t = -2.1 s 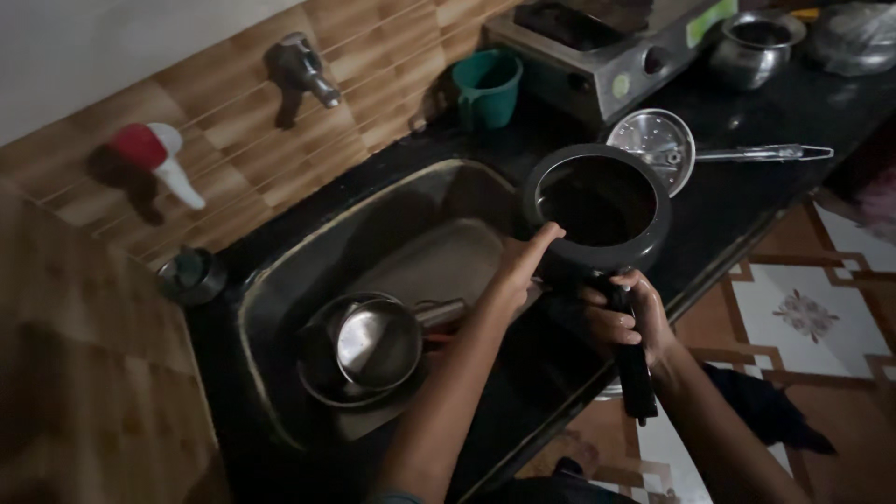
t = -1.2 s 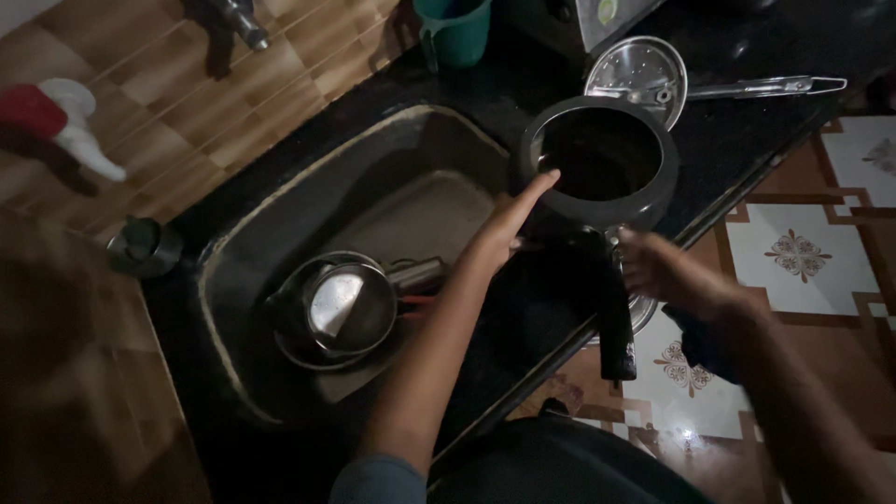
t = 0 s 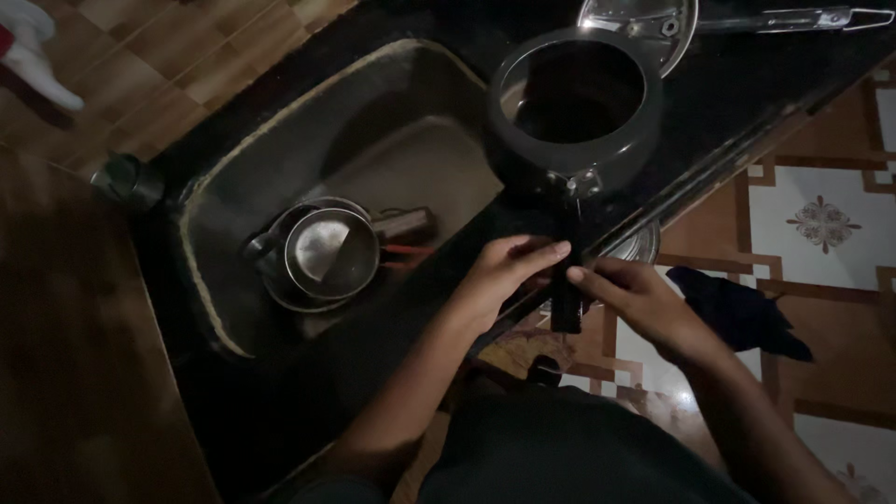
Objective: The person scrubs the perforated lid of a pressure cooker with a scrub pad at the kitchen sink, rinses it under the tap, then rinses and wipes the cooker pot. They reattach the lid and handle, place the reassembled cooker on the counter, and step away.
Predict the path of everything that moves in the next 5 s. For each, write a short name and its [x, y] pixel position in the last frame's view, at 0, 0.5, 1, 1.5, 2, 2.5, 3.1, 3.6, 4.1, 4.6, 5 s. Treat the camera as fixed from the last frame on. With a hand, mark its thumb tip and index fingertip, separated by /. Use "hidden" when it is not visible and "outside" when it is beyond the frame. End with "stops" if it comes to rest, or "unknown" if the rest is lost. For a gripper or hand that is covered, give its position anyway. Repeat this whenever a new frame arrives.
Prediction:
dark pressure cooker pot with black handle: [575, 112] [590, 111] [595, 99] [570, 105] [561, 107] [578, 107] [568, 111] [557, 106] [553, 109] [529, 118] [542, 115]
steel pressure cooker lid with long handle: [641, 22] [641, 22] [641, 22] [641, 22] [641, 22] [641, 22] [641, 22] [628, 8] hidden hidden hidden
left hand: [563, 250]/[564, 256] [571, 247]/[572, 254] [566, 239]/[569, 251] [543, 255]/[503, 248] [538, 253]/[498, 252] [562, 250]/[569, 266] [567, 245]/[567, 267] [544, 235]/[542, 252] [557, 249]/[564, 271] [558, 246]/[561, 258] [592, 243]/[573, 236]
right hand: [574, 279]/[570, 296] [580, 281]/[575, 289] [583, 263]/[576, 284] [562, 186]/[589, 236] [564, 213]/[575, 216] [627, 207]/[627, 200] [755, 96]/[763, 58] [755, 55]/outside [753, 73]/[758, 55] [804, 156]/[828, 143] [719, 226]/[747, 206]

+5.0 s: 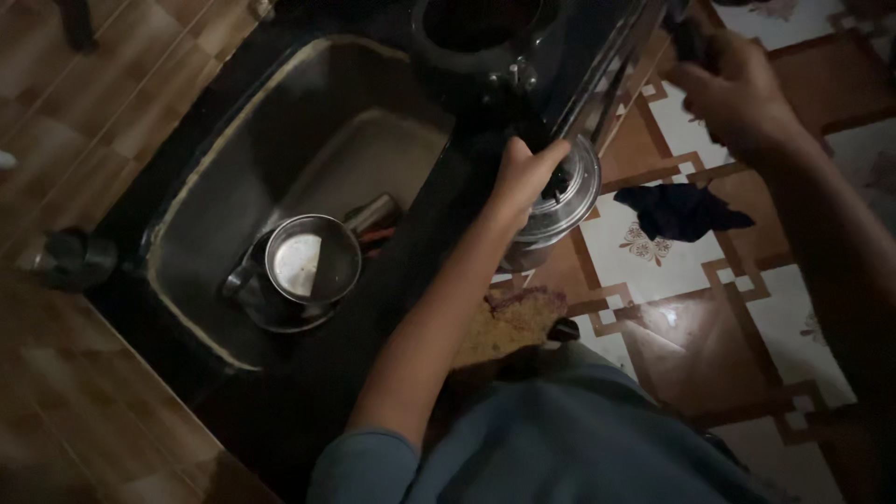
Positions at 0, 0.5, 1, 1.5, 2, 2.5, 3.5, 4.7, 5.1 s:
dark pressure cooker pot with black handle: [484, 42] [493, 34] [501, 46] [499, 53] [513, 34] [505, 48] [518, 62] [517, 55] [511, 60]
steel pressure cooker lid with long handle: hidden outside [484, 41] [495, 40] [505, 32] [492, 48] [514, 54] [517, 49] [507, 55]
left hand: [568, 142]/[546, 148] [536, 156]/[513, 135] [507, 180]/[492, 155] [499, 189]/[490, 168] [541, 165]/[513, 136] [556, 151]/[591, 161] [609, 239]/[581, 189] [580, 226]/[559, 200] [550, 207]/[531, 175]
right hand: [673, 73]/[688, 52] [620, 85]/[634, 105] [618, 77]/[641, 84] [640, 63]/[654, 61] [609, 103]/[616, 115] [544, 145]/[556, 166] [562, 161]/[562, 171] [548, 155]/[554, 179] [592, 165]/[596, 178]

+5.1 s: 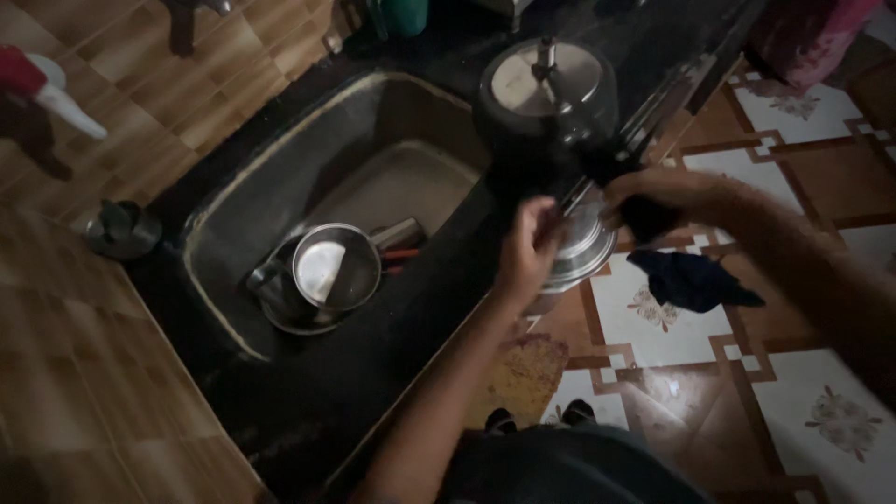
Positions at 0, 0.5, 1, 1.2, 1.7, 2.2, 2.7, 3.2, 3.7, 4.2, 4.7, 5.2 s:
dark pressure cooker pot with black handle: [546, 101] [544, 98] [556, 61] [611, 12] outside outside [766, 14] outside outside outside outside [555, 9]
steel pressure cooker lid with long handle: [546, 78] [544, 77] [571, 38] outside [745, 1] outside outside hidden hidden hidden [655, 53] outside
left hand: [570, 226]/[555, 199] [499, 168]/[484, 166] [461, 109]/[469, 120] [492, 51]/[515, 61] [611, 11]/[653, 5] outside [705, 81]/[715, 39] outside/[634, 4] outside outside outside/[485, 6] [453, 30]/[525, 31]
right hand: [611, 195]/[614, 210] [597, 127]/[610, 110] [653, 112]/[660, 105] [705, 78]/[713, 71] [822, 60]/[835, 32] outside [879, 77]/[890, 61] [806, 35]/[787, 32] [645, 81]/[640, 94] [590, 97]/[583, 106] [638, 13]/[620, 10] [644, 9]/[652, 7]

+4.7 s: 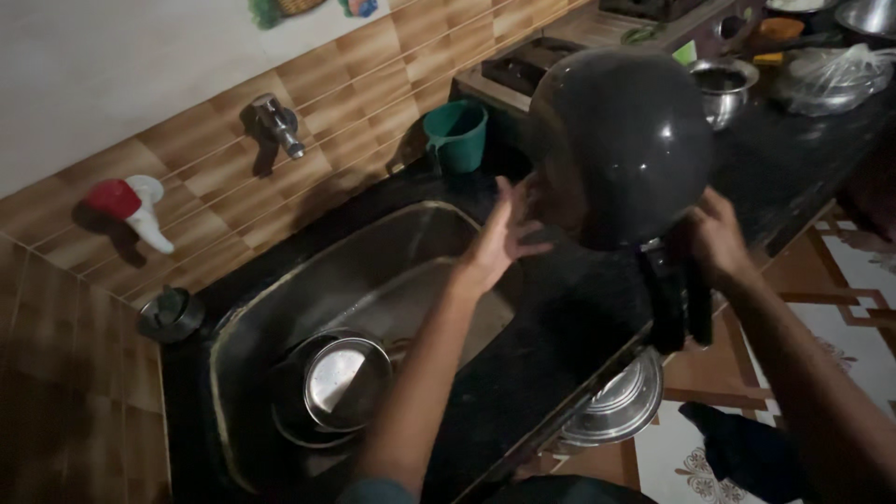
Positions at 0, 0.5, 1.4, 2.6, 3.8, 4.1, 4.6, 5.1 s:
dark pressure cooker pot with black handle: [620, 147] [591, 193] [575, 205] [571, 241] [576, 236] [579, 228] [597, 241] [632, 218]
steel pressure cooker lid with long handle: [697, 238] [637, 177] [638, 221] [612, 265] [582, 260] [582, 233] [601, 209] [615, 162]
left hand: [497, 184]/[526, 177] [488, 204]/[562, 204] [485, 215]/[533, 199] [482, 237]/[521, 226] [499, 224]/[540, 209] [474, 234]/[526, 214] [498, 219]/[548, 210] [534, 223]/[580, 227]
right hand: [679, 200]/[662, 191] [680, 207]/[691, 201] [663, 231]/[655, 211] [656, 208]/[712, 130] [610, 144]/[619, 134] [644, 139]/[652, 138] [679, 182]/[662, 188] [722, 158]/[717, 155]

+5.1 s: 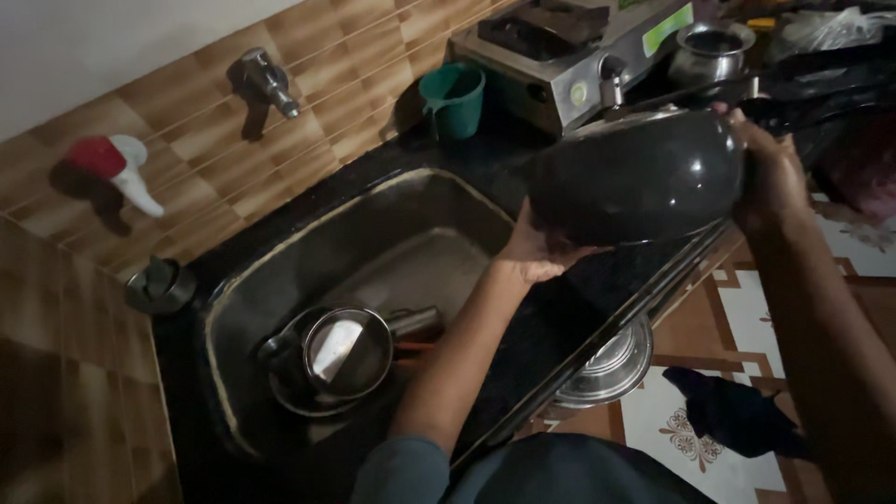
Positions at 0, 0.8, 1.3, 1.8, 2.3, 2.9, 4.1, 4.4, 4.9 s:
dark pressure cooker pot with black handle: [636, 179] [639, 190] [629, 203] [659, 182] [654, 185] [673, 193] [677, 170] [672, 163] [678, 158]
steel pressure cooker lid with long handle: [622, 120] [631, 128] [652, 85] [637, 108] [662, 115] [677, 134] [659, 175] [671, 195] [671, 215]
left hand: [535, 185]/[581, 190] [560, 144]/[571, 116] [719, 93]/[659, 56] [474, 100]/[472, 66] [444, 107]/[451, 65] [458, 124]/[508, 121] [486, 108]/[505, 122] [510, 107]/[507, 100] [596, 122]/[557, 32]
right hand: [733, 116]/[727, 113] [673, 118]/[721, 83] [634, 164]/[657, 140] [743, 168]/[706, 159] [737, 159]/[682, 159] [793, 168]/[772, 142] [834, 102]/[786, 91] [746, 152]/[707, 151] [708, 176]/[677, 187]

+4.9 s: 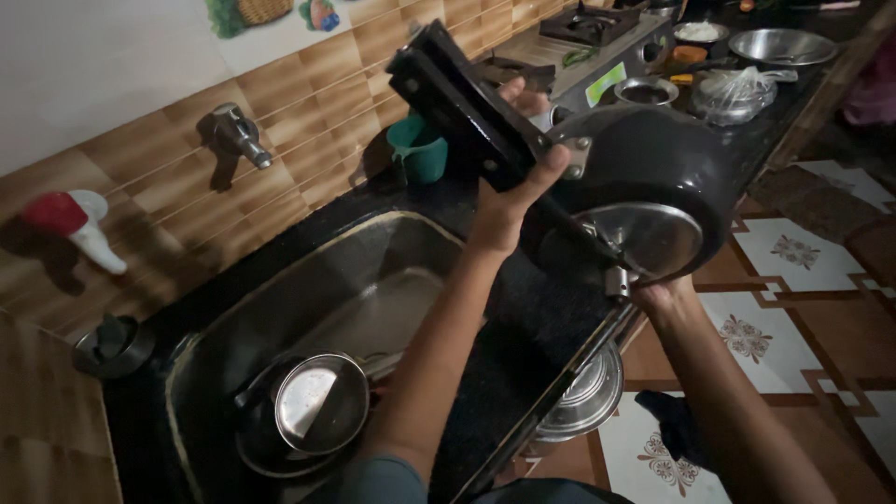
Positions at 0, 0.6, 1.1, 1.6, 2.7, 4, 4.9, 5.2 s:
dark pressure cooker pot with black handle: [630, 193] [633, 206] [619, 223] [612, 227] [647, 180] [638, 230] [644, 190] [614, 187]
steel pressure cooker lid with long handle: [630, 244] [622, 258] [609, 260] [596, 248] [628, 172] [655, 179] hidden hidden
left hand: [558, 164]/[517, 90] [571, 160]/[544, 136] [537, 164]/[528, 156] [499, 198]/[511, 194] [507, 153]/[527, 150] [574, 170]/[593, 126] [510, 159]/[527, 157] [477, 158]/[494, 159]
right hand: [657, 209]/[632, 220] [639, 224]/[616, 221] [678, 229]/[643, 218] [717, 231]/[667, 235] [729, 234]/[697, 201] [743, 231]/[659, 246] [738, 227]/[671, 208] [705, 201]/[659, 193]

